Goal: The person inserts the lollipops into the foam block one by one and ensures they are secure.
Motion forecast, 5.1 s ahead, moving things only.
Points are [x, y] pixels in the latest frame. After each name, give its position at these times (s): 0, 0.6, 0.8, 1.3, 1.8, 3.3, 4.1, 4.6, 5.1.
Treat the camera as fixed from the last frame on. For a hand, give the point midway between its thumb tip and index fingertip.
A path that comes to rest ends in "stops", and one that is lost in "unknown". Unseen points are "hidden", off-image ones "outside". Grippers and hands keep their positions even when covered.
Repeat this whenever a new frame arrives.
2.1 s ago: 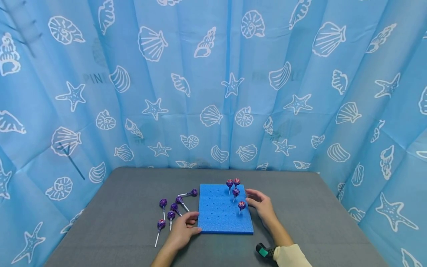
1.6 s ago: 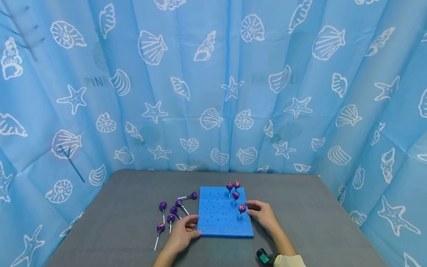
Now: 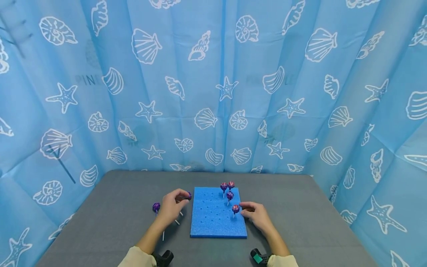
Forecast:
purple wrapped lollipop: [189, 197] [188, 196] [188, 197] [187, 196] [186, 191] [196, 188] [199, 192] [201, 196] [200, 197]
left hand: [192, 198] [190, 194] [189, 194] [188, 197] [188, 191] [202, 188] [206, 193] [207, 195] [207, 197]

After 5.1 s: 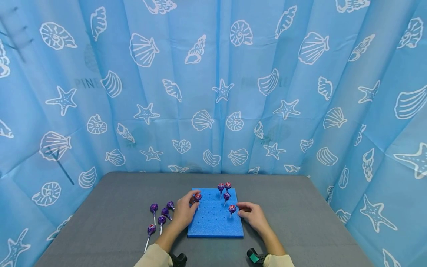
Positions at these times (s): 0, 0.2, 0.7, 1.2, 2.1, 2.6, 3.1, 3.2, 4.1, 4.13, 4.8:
purple wrapped lollipop: [170, 205] [170, 205] [170, 205] [170, 205] [170, 205] [170, 205] [170, 205] [170, 205] [171, 203] [171, 203] [172, 195]
left hand: [203, 197] [204, 197] [204, 198] [203, 198] [192, 195] [179, 193] [175, 197] [175, 197] [176, 204] [176, 204] [178, 194]

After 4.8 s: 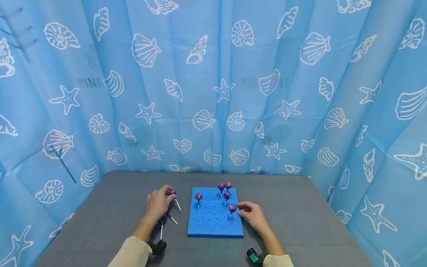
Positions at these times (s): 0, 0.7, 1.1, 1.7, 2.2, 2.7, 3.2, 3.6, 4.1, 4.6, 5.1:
purple wrapped lollipop: [173, 194] [178, 190] [180, 191] [188, 199] [193, 205] [196, 207] stops
left hand: [178, 193] [184, 189] [186, 190] [195, 199] [199, 204] [203, 207] [204, 209] [204, 208] [202, 207] [191, 207] [185, 212]

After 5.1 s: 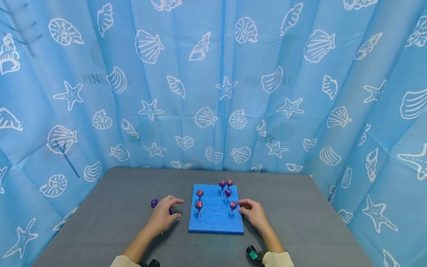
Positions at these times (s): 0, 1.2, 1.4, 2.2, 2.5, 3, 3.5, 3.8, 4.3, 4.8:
purple wrapped lollipop: hidden [164, 214] [164, 213] [167, 211] [169, 207] [172, 197] [181, 192] [185, 191] [197, 191] [205, 192]
left hand: [186, 208] [174, 212] [174, 212] [175, 210] [177, 206] [180, 197] [188, 192] [194, 191] [206, 191] [214, 193]

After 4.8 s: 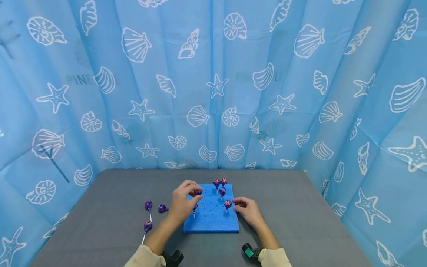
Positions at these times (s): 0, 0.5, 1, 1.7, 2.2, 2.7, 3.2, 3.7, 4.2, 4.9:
purple wrapped lollipop: [198, 192] [204, 198] [204, 201] [205, 204] stops
purple wrapped lollipop: [163, 208] [163, 208] [163, 208] [163, 208] [163, 208] [163, 208] [163, 207] [163, 205] [162, 204] [167, 198]
left hand: [207, 193] [213, 200] [213, 203] [214, 206] [215, 205] [208, 202] [188, 196] [175, 198] [173, 200] [176, 199]

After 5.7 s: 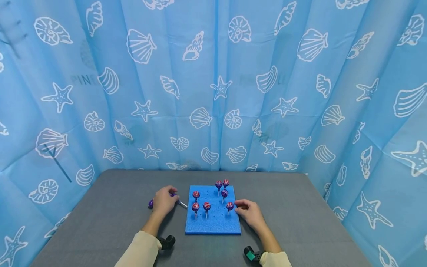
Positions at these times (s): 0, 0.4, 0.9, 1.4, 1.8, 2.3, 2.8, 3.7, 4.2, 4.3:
purple wrapped lollipop: [173, 195] [176, 189] [179, 181] [185, 180] [190, 179] [193, 180] [197, 181] [200, 184] stops
left hand: [182, 194] [182, 188] [184, 180] [191, 179] [196, 179] [199, 179] [203, 181] stops

